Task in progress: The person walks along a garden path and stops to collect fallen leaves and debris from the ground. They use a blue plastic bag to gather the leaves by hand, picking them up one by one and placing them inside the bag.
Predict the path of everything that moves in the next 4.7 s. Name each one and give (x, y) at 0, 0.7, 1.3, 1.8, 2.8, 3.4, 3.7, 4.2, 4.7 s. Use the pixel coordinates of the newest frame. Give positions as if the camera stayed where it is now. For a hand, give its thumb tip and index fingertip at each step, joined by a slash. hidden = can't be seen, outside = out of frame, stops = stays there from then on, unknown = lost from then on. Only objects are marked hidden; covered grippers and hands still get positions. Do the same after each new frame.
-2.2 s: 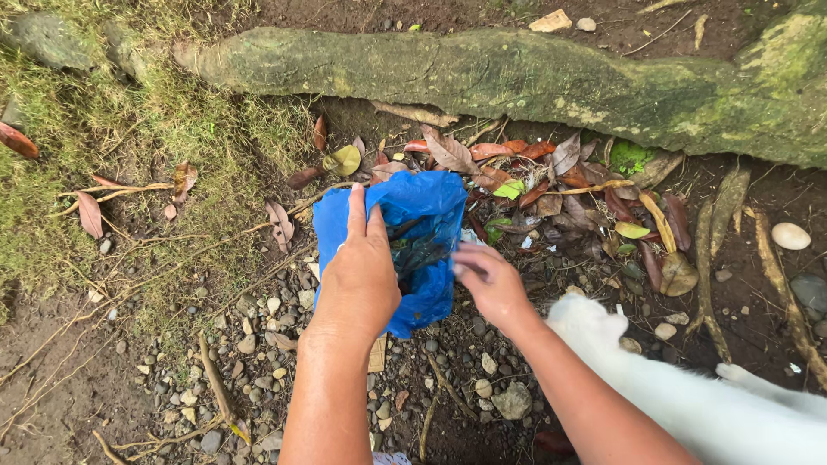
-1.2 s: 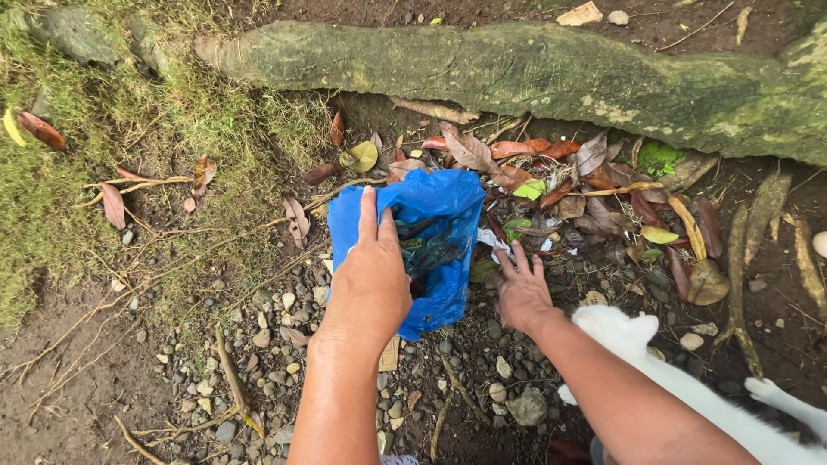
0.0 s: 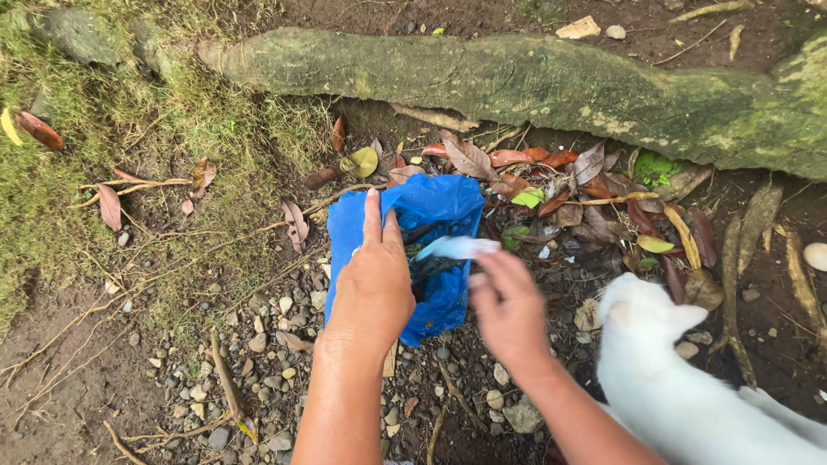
blue plastic bag: (413, 258) (413, 254) (411, 247) (414, 239) (417, 241) (416, 249) (415, 249) (416, 245) (416, 241)
white and light blue wrapper: (457, 248) (413, 270) stops
dark brown leaf: hidden hidden hidden hidden (599, 254) (553, 243) (440, 251) hidden hidden
left hand: (382, 272)/(382, 210) (403, 287)/(394, 198) (411, 287)/(397, 200) (414, 283)/(403, 192) (412, 283)/(402, 199) (410, 283)/(402, 194) (405, 277)/(401, 193) (408, 280)/(402, 192) (403, 281)/(408, 200)
right hand: (472, 280)/(476, 251) (523, 316)/(531, 292) (521, 294)/(538, 270) (450, 275)/(444, 255) (595, 274)/(603, 254) (565, 249)/(576, 236) (457, 260)/(457, 236) (524, 239)/(524, 232) (527, 269)/(534, 244)

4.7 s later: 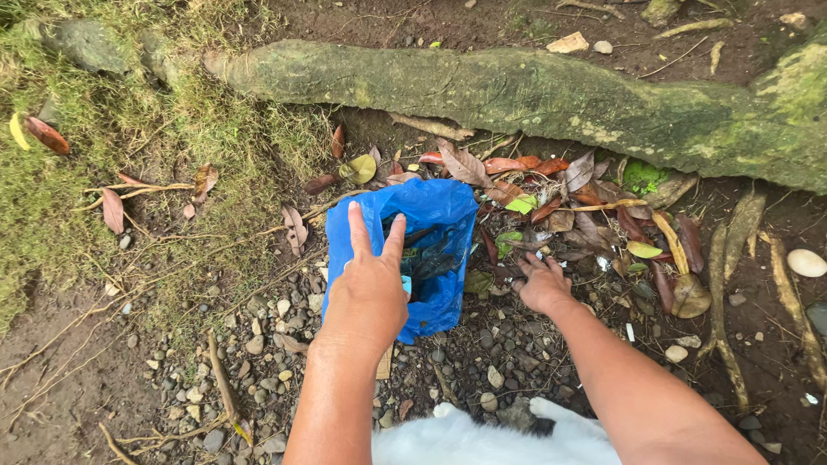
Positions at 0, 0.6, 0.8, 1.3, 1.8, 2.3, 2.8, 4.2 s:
blue plastic bag: (407, 258) (406, 261) (409, 261) (409, 259) (379, 213) (383, 207) (412, 216) (440, 225)
small dark piece of debris: (517, 262) (501, 225) (427, 275) hidden hidden hidden hidden hidden
left hand: (395, 298)/(398, 219) (376, 289)/(396, 213) (378, 283)/(395, 208) (397, 251)/(417, 215) (344, 240)/(293, 181) (357, 235)/(270, 178) (378, 242)/(309, 170) (398, 267)/(393, 198)
right hand: (514, 285)/(519, 260) (513, 221)/(507, 216) (432, 278)/(425, 266) (452, 291)/(441, 282) (463, 215)/(434, 214) (495, 186)/(453, 193) (528, 196)/(482, 207) (634, 283)/(646, 293)

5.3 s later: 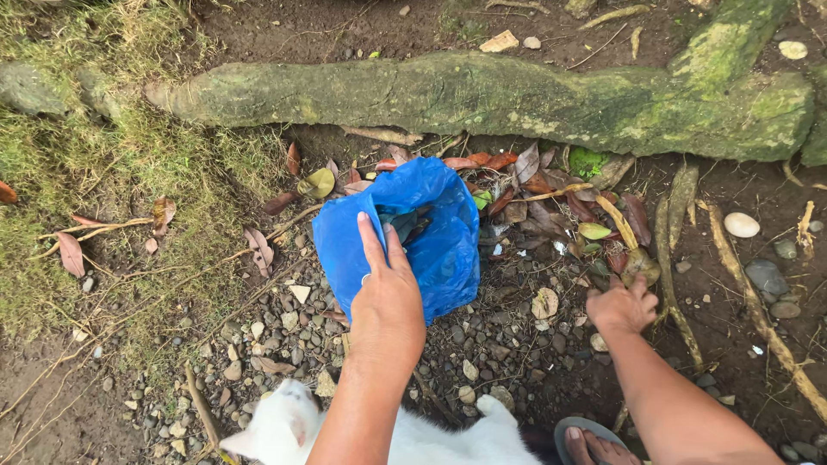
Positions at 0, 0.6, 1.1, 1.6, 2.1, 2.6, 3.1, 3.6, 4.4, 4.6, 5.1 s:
blue plastic bag: (402, 239) (402, 237) (403, 238) (403, 236) (405, 235) (404, 237) (395, 238) (403, 239) (342, 211) (305, 196) (322, 207)
round olive-brown leaf: (641, 267) (645, 264) (496, 233) hidden hidden hidden hidden hidden hidden hidden hidden
small white scrap: (594, 306) (594, 306) (594, 306) (599, 301) (601, 299) (538, 234) hidden hidden hidden hidden hidden
white cat: (420, 439) (420, 439) (420, 439) (420, 439) (420, 439) (420, 439) (420, 439) (420, 439) (428, 331) (431, 338) (424, 433)
left hand: (394, 303)/(381, 225) (390, 304)/(376, 227) (392, 301)/(379, 224) (389, 297)/(373, 222) (388, 300)/(373, 224) (387, 300)/(373, 228) (382, 292)/(362, 224) (380, 288)/(361, 220) (300, 225)/(222, 170) (275, 220)/(184, 156) (317, 218)/(242, 137)
right hand: (591, 295)/(614, 281) (620, 305)/(637, 292) (510, 247)/(503, 239) (549, 289)/(560, 270) (581, 312)/(598, 305) (526, 268)/(535, 243) (444, 298)/(432, 283) (475, 279)/(465, 265) (460, 267)/(458, 275) (441, 279)/(432, 303) (341, 390)/(349, 373)

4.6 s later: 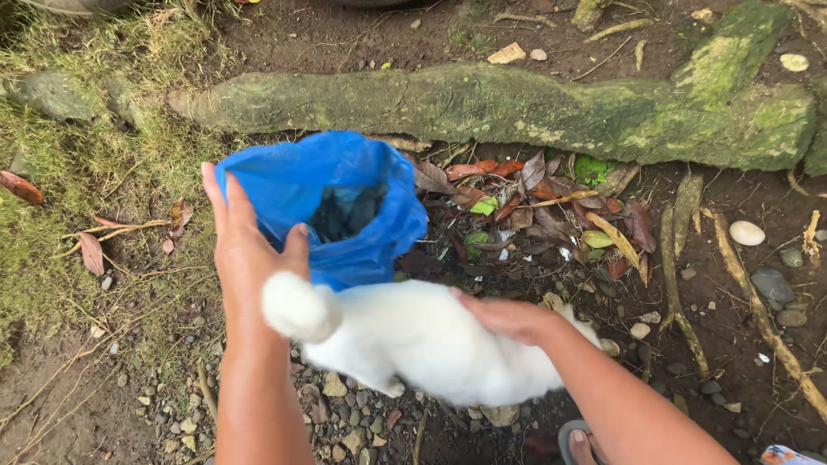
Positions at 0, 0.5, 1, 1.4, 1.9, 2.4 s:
blue plastic bag: (329, 209) (344, 218) (437, 246) (433, 266) (453, 264) (454, 278)
white cat: (439, 342) (425, 418) (478, 433) stops
left hand: (301, 230)/(227, 171) (339, 228)/(278, 155) (386, 262)/(328, 183) (398, 308)/(343, 228) (422, 317)/(392, 229) (459, 284)/(456, 249)
right hand: (454, 293)/(446, 317) (354, 395)/(363, 381) (404, 383)/(415, 393) (490, 317)/(507, 318) (521, 335)/(545, 306) (536, 257)/(532, 241)

